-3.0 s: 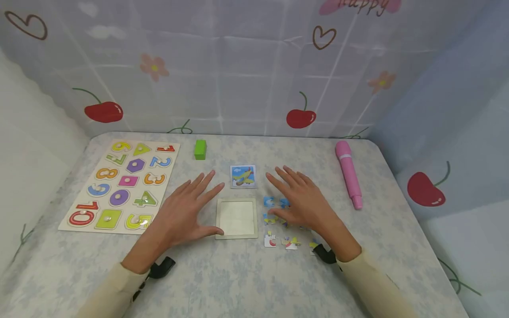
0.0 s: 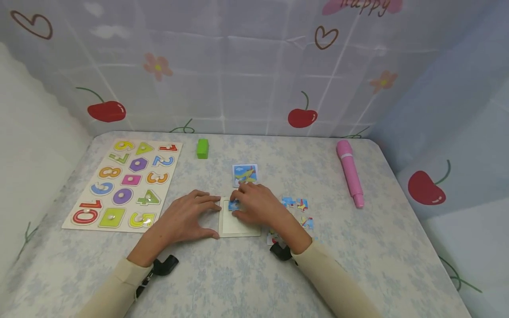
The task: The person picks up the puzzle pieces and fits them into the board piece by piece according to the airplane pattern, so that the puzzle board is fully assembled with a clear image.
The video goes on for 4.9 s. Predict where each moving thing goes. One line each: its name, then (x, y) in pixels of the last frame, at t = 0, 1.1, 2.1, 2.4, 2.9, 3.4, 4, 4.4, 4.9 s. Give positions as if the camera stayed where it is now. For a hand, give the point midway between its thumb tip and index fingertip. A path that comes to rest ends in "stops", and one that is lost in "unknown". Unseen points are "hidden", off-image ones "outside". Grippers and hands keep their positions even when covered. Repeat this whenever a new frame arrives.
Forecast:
blue sky edge puzzle piece: (287, 201) (287, 201) (287, 201) (287, 201) (287, 201) (287, 202) (286, 200) (280, 199) (269, 193)
right hand: (235, 208) (232, 209) (263, 199) (270, 198) (282, 199) (289, 203) (290, 203) (284, 201) (273, 196)

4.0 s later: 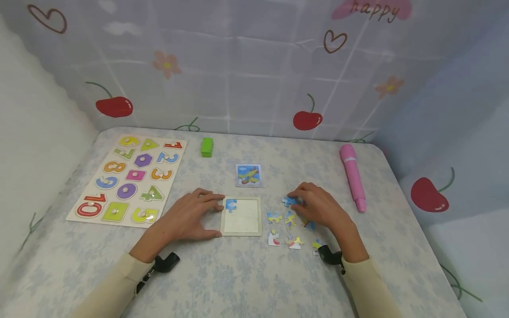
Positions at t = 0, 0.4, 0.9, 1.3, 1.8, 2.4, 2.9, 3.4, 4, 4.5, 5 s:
blue sky edge puzzle piece: (289, 201) (283, 200) (272, 194) (262, 191) (250, 196) (242, 203) stops
right hand: (292, 204) (286, 202) (276, 197) (266, 194) (254, 199) (245, 205) (244, 206) (244, 207) (254, 204) (272, 202) (283, 203)

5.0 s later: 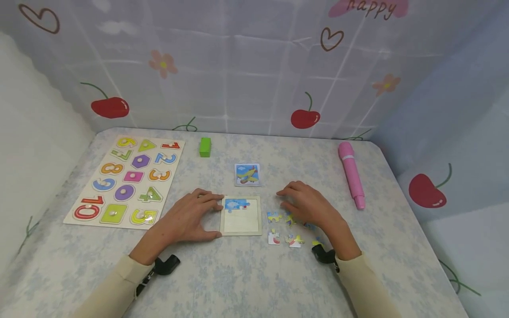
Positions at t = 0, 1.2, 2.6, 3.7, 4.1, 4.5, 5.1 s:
red airplane tail puzzle piece: hidden (304, 203) (280, 196) (256, 201) (253, 204) stops
right hand: (282, 202) (303, 207) (281, 200) (258, 204) (255, 207) stops

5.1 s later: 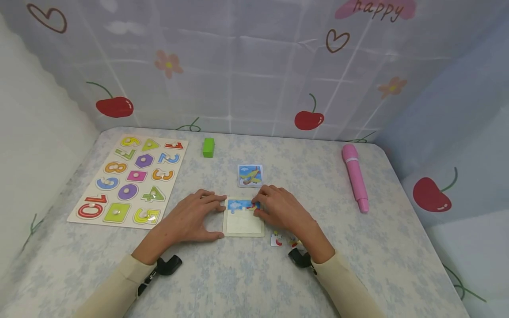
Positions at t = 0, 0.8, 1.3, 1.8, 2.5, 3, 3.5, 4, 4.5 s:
blue and yellow edge puzzle piece: (277, 218) (277, 218) (276, 218) (276, 217) (267, 213) (254, 212) (244, 213) (237, 216) (233, 215)
right hand: (257, 209) (277, 212) (279, 221) (278, 220) (269, 216) (256, 213) (247, 214) (239, 217) (235, 216)

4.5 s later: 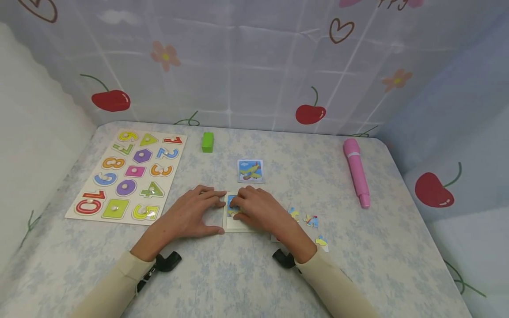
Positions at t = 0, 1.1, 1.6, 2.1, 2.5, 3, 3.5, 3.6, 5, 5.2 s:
yellow airplane body puzzle piece: (294, 213) (294, 213) (294, 213) (294, 213) (294, 213) (293, 215) (293, 215) (291, 214) (257, 212) (254, 212)
right hand: (235, 213) (245, 209) (263, 208) (282, 208) (292, 215) (293, 218) (292, 218) (291, 217) (258, 216) (254, 215)

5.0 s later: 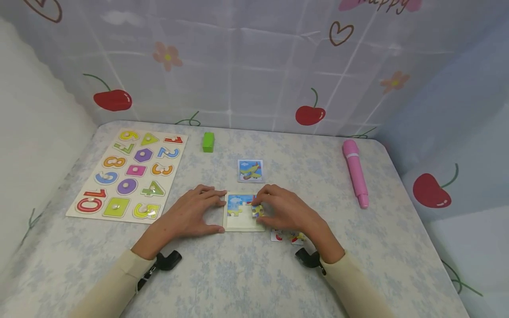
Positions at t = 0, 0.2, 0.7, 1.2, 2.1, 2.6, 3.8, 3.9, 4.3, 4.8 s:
yellow airplane body puzzle piece: (258, 211) (255, 211) (245, 210) stops
left hand: (227, 217) (227, 217) (227, 217) (227, 217) (227, 217) (228, 217) (239, 220) (236, 219) (231, 219) unknown
right hand: (259, 215) (254, 214) (246, 214) (244, 214) (243, 213) (261, 207) (313, 214) (314, 216) (316, 222) (315, 222)

